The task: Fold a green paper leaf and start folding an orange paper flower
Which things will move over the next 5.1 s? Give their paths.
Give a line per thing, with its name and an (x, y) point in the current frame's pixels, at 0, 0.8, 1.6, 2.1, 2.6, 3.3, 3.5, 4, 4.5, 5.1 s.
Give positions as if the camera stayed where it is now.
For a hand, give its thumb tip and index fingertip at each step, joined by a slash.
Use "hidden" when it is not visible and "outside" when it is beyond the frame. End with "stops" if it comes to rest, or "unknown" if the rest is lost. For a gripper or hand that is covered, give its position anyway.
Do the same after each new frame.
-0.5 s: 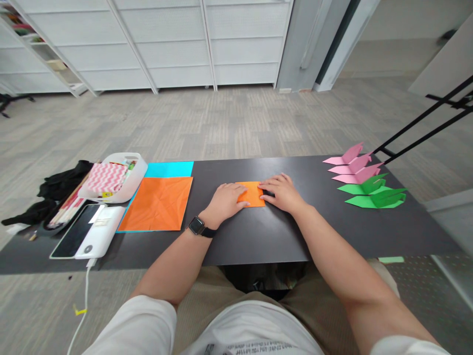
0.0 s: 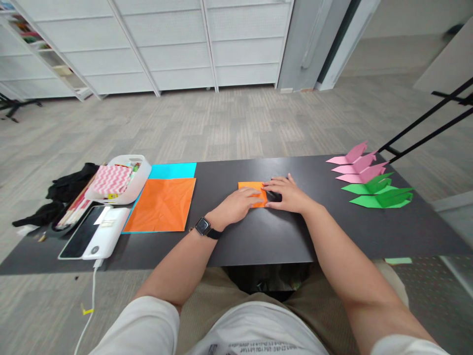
folded orange origami paper: (253, 193) (253, 193) (252, 187) (250, 187) (251, 185) (251, 185) (242, 181) (235, 182) (249, 188) (251, 191)
left hand: (252, 204)/(264, 203) (265, 221)/(269, 208) (260, 210)/(263, 206) (237, 187)/(237, 188) (240, 187)/(242, 183) (240, 185)/(244, 179) (228, 175)/(229, 169) (251, 192)/(257, 178) (242, 193)/(248, 193) (250, 202)/(254, 198)
right hand: (268, 203)/(261, 190) (265, 187)/(267, 175) (265, 192)/(260, 193) (266, 193)/(259, 193) (266, 193)/(259, 193) (266, 193)/(258, 192) (267, 189)/(259, 183) (265, 191)/(259, 173) (271, 194)/(265, 195) (274, 192)/(270, 194)

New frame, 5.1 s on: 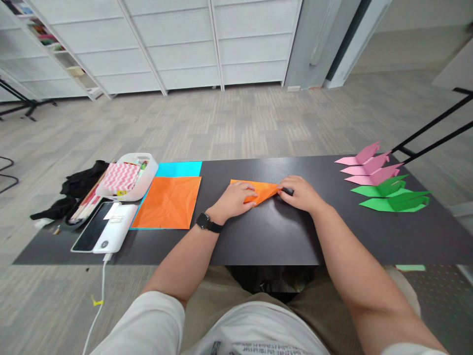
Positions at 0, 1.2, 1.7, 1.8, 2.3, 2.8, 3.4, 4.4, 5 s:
right hand: (280, 192)/(276, 194) (276, 189)/(277, 188) (275, 188)/(275, 188) (275, 189)/(274, 187) (273, 187)/(272, 187) (271, 186)/(269, 185) (269, 185)/(267, 185) (262, 200)/(266, 200) (269, 188)/(273, 191)

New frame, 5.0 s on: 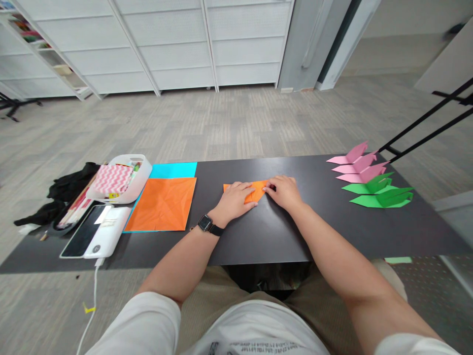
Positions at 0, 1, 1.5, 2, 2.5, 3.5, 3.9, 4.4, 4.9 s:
folded orange origami paper: (252, 191) (252, 190) (253, 190) (252, 191) (249, 188) (255, 191) (259, 198) (254, 194) (252, 186)
left hand: (257, 204)/(257, 192) (257, 203)/(256, 192) (256, 205)/(256, 192) (256, 203)/(254, 189) (253, 200)/(253, 191) (248, 182)/(246, 177) (249, 189)/(247, 189) (244, 192)/(244, 190) (253, 201)/(250, 198)
right hand: (264, 187)/(268, 190) (266, 184)/(269, 187) (269, 184)/(273, 187) (272, 189)/(264, 186) (267, 187)/(262, 186) (271, 184)/(273, 184) (265, 183)/(269, 177) (265, 194)/(258, 194) (276, 193)/(261, 191)

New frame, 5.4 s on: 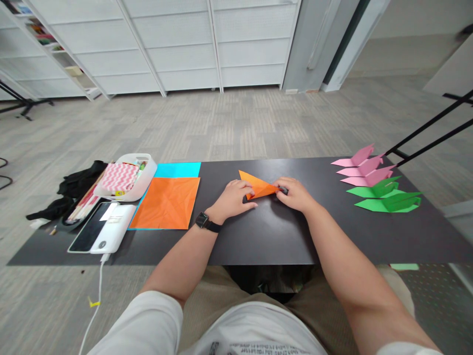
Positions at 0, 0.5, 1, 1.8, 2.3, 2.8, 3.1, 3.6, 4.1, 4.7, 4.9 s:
right hand: (278, 193)/(272, 193) (280, 192)/(276, 191) (279, 191)/(273, 188) (275, 188)/(275, 188) (272, 188)/(269, 188) (272, 187)/(268, 188) (271, 187)/(267, 188) (263, 194)/(262, 178) (261, 196)/(265, 176) (272, 185)/(280, 169) (276, 182)/(284, 168)

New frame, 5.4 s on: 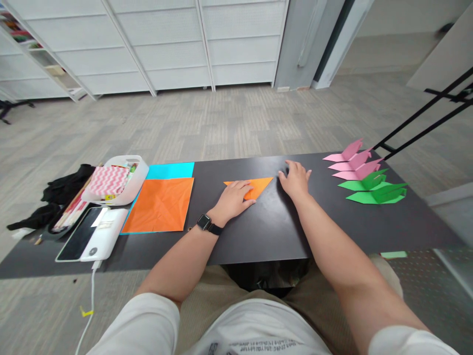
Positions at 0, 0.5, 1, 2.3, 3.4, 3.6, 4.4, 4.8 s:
folded orange origami paper: (253, 187) (252, 187) (248, 189) (247, 174) (259, 174) stops
left hand: (254, 201)/(254, 190) (254, 202)/(255, 189) (252, 202)/(251, 191) (243, 181)/(240, 186) (241, 178)/(244, 179) (241, 178)/(244, 179) (244, 180)/(245, 175) (243, 177)/(243, 175)
right hand: (280, 172)/(284, 163) (276, 178)/(272, 170) (264, 188)/(259, 188) (261, 185)/(260, 183) (273, 180)/(272, 179) (271, 181)/(272, 180) (269, 182)/(265, 183) (265, 186)/(261, 185)

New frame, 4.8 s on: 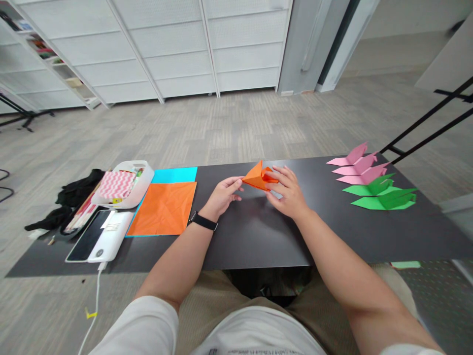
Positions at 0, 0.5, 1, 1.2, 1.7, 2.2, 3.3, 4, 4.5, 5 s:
folded orange origami paper: (259, 177) (259, 180) (255, 172) (255, 173) (263, 190) (265, 200) (255, 213) (257, 205) stops
left hand: (243, 181)/(244, 180) (246, 185)/(245, 183) (239, 180)/(236, 179) (239, 181)/(237, 180) (245, 188)/(243, 188) (250, 199)/(248, 198) (251, 194)/(249, 190) (250, 199)/(250, 190) stops
right hand: (266, 191)/(262, 189) (265, 193)/(261, 195) (264, 191)/(264, 183) (263, 193)/(261, 186) (281, 179)/(280, 169) (268, 196)/(264, 192) (265, 187)/(256, 187) (263, 194)/(258, 188) (260, 199)/(255, 193) (260, 199)/(255, 192)

